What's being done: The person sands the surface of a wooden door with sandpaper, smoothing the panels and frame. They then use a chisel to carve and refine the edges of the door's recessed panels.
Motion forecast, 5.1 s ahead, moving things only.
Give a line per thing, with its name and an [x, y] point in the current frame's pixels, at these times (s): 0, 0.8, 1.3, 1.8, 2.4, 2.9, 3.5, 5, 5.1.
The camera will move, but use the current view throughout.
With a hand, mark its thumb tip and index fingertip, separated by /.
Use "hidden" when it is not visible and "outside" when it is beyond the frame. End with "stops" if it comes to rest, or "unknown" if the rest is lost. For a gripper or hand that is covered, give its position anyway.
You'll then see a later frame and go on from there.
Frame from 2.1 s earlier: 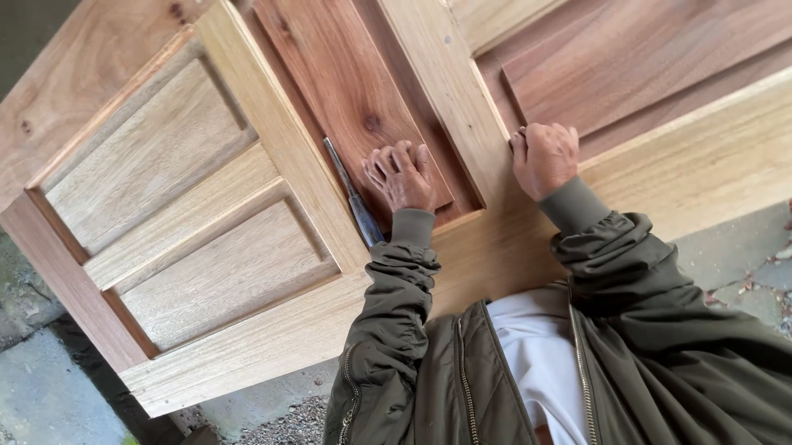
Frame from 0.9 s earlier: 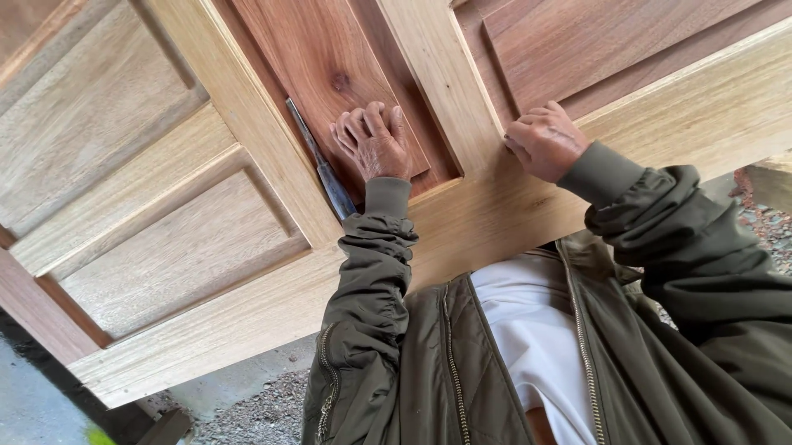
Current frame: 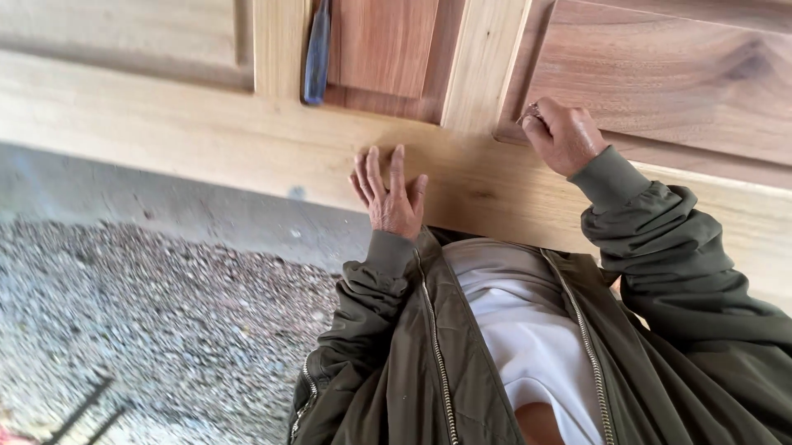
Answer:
folded brown sandpaper: [527, 115] [501, 122] [500, 122] [500, 121] [513, 117] [538, 118] [508, 118] [709, 155] [688, 151]
left hand: [424, 174]/[400, 146] [387, 162]/[360, 160] [386, 162]/[359, 160] [385, 163]/[360, 161] [383, 162]/[360, 159] [384, 163]/[361, 160] [384, 161]/[359, 158] [393, 158]/[370, 153] [393, 159]/[370, 153]
right hand: [526, 122]/[532, 121] [500, 129]/[520, 126] [500, 130]/[519, 128] [500, 130]/[514, 134] [507, 125]/[522, 127] [528, 127]/[553, 136] [505, 131]/[526, 134] [682, 167]/[689, 161] [663, 162]/[667, 157]

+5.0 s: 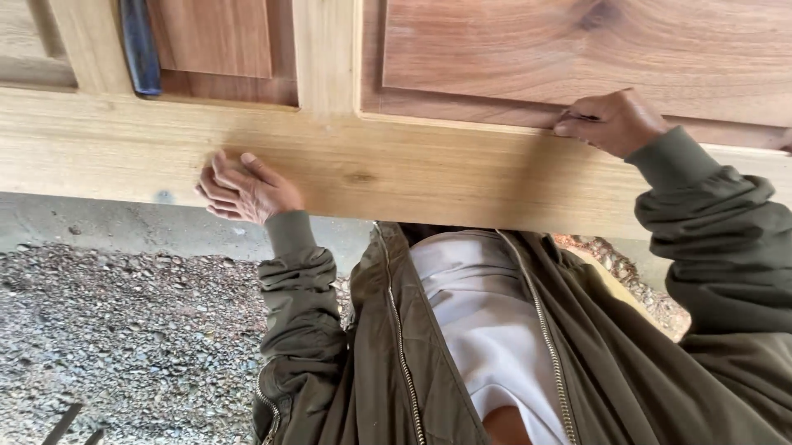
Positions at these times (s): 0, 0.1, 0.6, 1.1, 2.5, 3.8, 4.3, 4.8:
folded brown sandpaper: [569, 116] [548, 114] [536, 121] [682, 136] [435, 110] [401, 120] [427, 132] [470, 131]
left hand: [243, 154]/[217, 150] [244, 154]/[217, 151] [342, 126]/[304, 113] [485, 149]/[455, 131] [289, 165]/[252, 185] [288, 169]/[253, 189] [293, 167]/[256, 188] [293, 163]/[252, 184]
right hand: [545, 131]/[554, 124] [527, 128]/[533, 122] [525, 130]/[533, 124] [672, 145]/[670, 136] [429, 118]/[445, 112] [419, 133]/[398, 116] [442, 137]/[423, 130] [493, 130]/[465, 132]

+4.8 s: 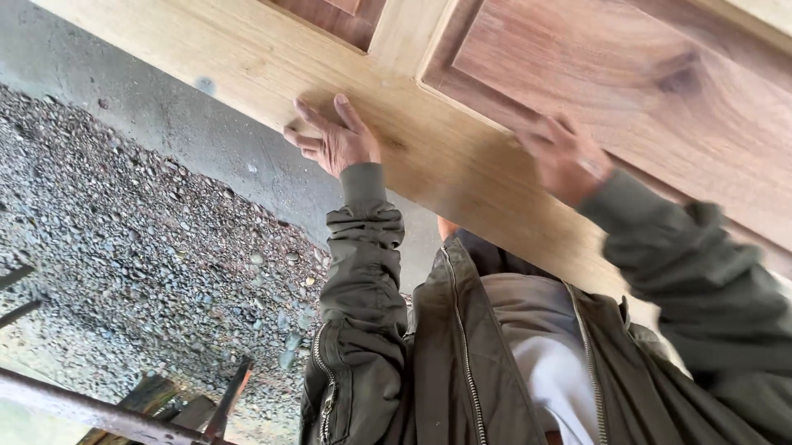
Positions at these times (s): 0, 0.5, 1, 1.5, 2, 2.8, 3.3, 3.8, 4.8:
folded brown sandpaper: [517, 138] [447, 111] [554, 164] [555, 166] [513, 142] [718, 249] [704, 244] [701, 182] [473, 113]
left hand: [338, 99]/[291, 103] [338, 100]/[292, 105] [333, 99]/[290, 103] [330, 98]/[291, 101] [334, 96]/[289, 102] [325, 94]/[281, 98] [584, 203]/[580, 170] [466, 169]/[459, 165] [391, 112]/[374, 82]
right hand: [539, 145]/[512, 137] [467, 123]/[457, 109] [574, 178]/[565, 177] [571, 177]/[563, 174] [526, 149]/[513, 143] [739, 257]/[715, 250] [731, 254]/[711, 239] [712, 189]/[705, 177] [482, 116]/[473, 108]

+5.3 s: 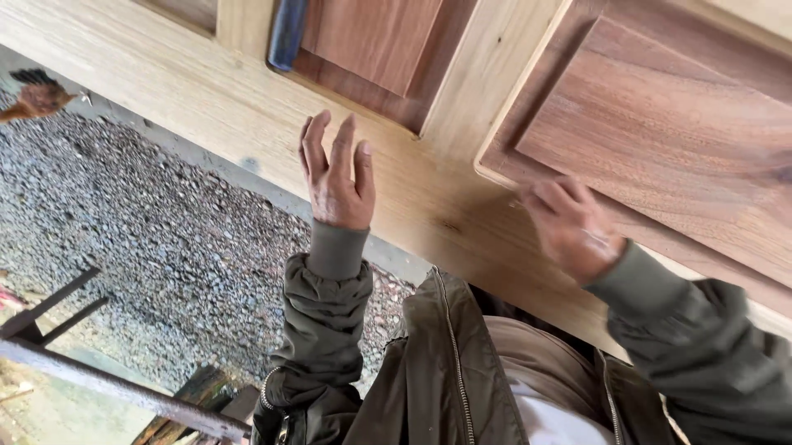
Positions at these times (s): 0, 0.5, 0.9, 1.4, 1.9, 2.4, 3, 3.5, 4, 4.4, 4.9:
blue-handled chisel: [288, 27] [288, 27] outside [384, 19] [663, 169] [774, 56] [750, 17] [736, 18] [740, 9] outside outside
folded brown sandpaper: [520, 199] [612, 163] [659, 142] [704, 137] stops
left hand: [368, 143]/[357, 116] [304, 25]/outside [315, 12]/outside [368, 77]/[374, 80] [613, 171]/[597, 125] [682, 11]/[685, 11] outside/[653, 11] outside/[654, 12] outside/[650, 11] outside/[646, 4] outside/[645, 2]
right hand: [524, 206]/[520, 202] [609, 174]/[605, 162] [649, 143]/[655, 123] [561, 147]/[575, 111] [644, 209]/[648, 183] outside outside [785, 72]/outside outside outside outside

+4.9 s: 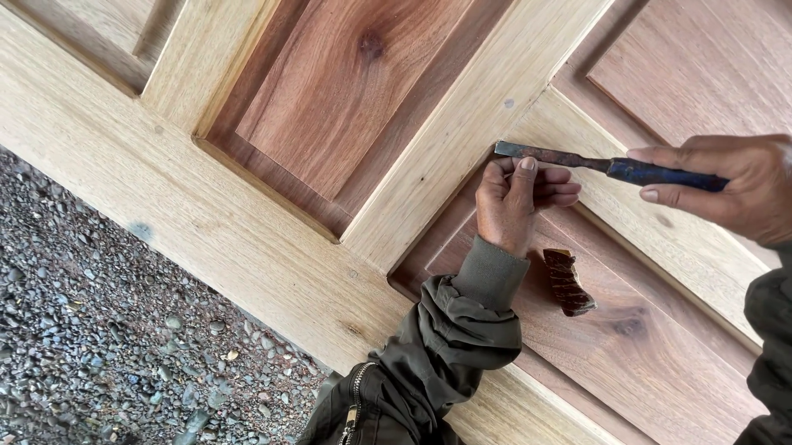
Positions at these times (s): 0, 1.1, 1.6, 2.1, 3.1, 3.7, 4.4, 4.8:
blue-handled chisel: [606, 166] [588, 186] [584, 190] [593, 173] [591, 189] [599, 170] [596, 146] [606, 201]
left hand: [527, 158]/[531, 168] [532, 154]/[540, 172] [531, 155]/[539, 169] [531, 153]/[540, 169] [530, 152]/[542, 179] [527, 152]/[552, 166] [573, 171]/[578, 198] [602, 211]/[602, 233]
right hand: [648, 196]/[635, 149] [622, 226]/[627, 192] [616, 225]/[621, 198] [626, 206]/[628, 173] [632, 230]/[621, 176] [636, 200]/[622, 151] [643, 153]/[619, 123] [635, 247]/[621, 199]

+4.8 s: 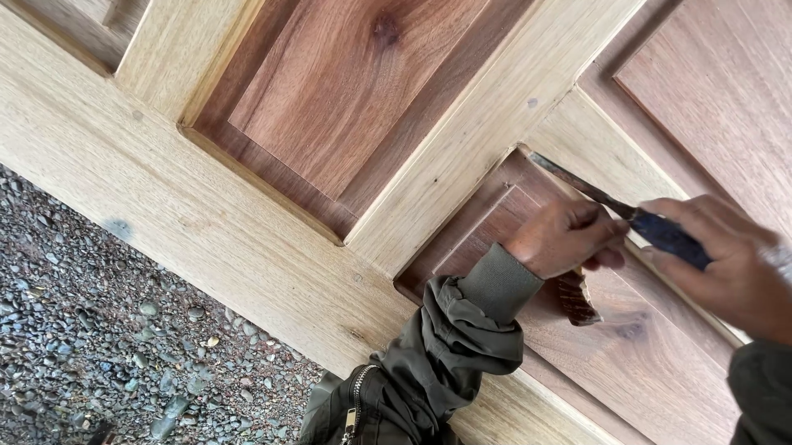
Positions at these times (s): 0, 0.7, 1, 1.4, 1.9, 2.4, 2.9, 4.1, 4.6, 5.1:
blue-handled chisel: [624, 211] [586, 224] [600, 211] [608, 190] [618, 201] [633, 175] [621, 161] [532, 349] [469, 277] [476, 250]
left hand: [623, 224]/[619, 245] [645, 297]/[612, 310] [649, 302]/[614, 315] [640, 305]/[606, 320] [645, 309]/[609, 325] [647, 310]/[612, 327] [638, 309]/[605, 321] [480, 143]/[490, 147] [507, 124]/[489, 126] [498, 177]/[477, 177]
right hand: [651, 260]/[640, 210] [583, 300]/[599, 234] [626, 258]/[614, 205] [647, 218]/[627, 180] [650, 235]/[632, 184] [672, 204]/[639, 154] [674, 168]/[633, 136] [524, 378]/[544, 354] [460, 321]/[474, 276] [471, 287]/[484, 241]

